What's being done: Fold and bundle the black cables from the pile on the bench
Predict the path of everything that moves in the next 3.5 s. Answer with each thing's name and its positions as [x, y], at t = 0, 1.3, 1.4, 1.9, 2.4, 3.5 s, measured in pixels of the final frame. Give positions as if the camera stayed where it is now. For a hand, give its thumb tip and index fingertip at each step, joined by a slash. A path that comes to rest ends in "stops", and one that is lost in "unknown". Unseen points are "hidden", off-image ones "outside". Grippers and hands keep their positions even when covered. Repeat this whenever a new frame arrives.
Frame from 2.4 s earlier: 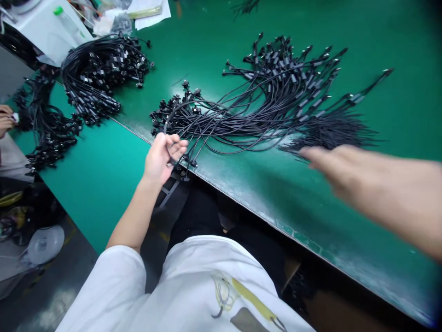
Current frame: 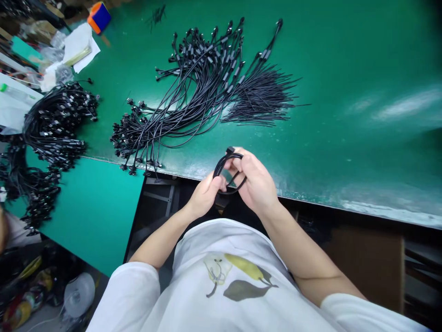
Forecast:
black cable with connectors: [229, 172] [247, 180] [251, 179] [250, 168] [229, 156] [251, 167]
left hand: [219, 176]/[220, 188] [253, 178]/[252, 192] [252, 173]/[253, 190] [248, 176]/[246, 183] [233, 157]/[231, 168] [231, 185]/[238, 191]
right hand: [246, 150]/[236, 163] [261, 128]/[255, 149] [272, 121]/[257, 151] [261, 133]/[255, 155] [311, 106]/[315, 105] [233, 189]/[231, 188]

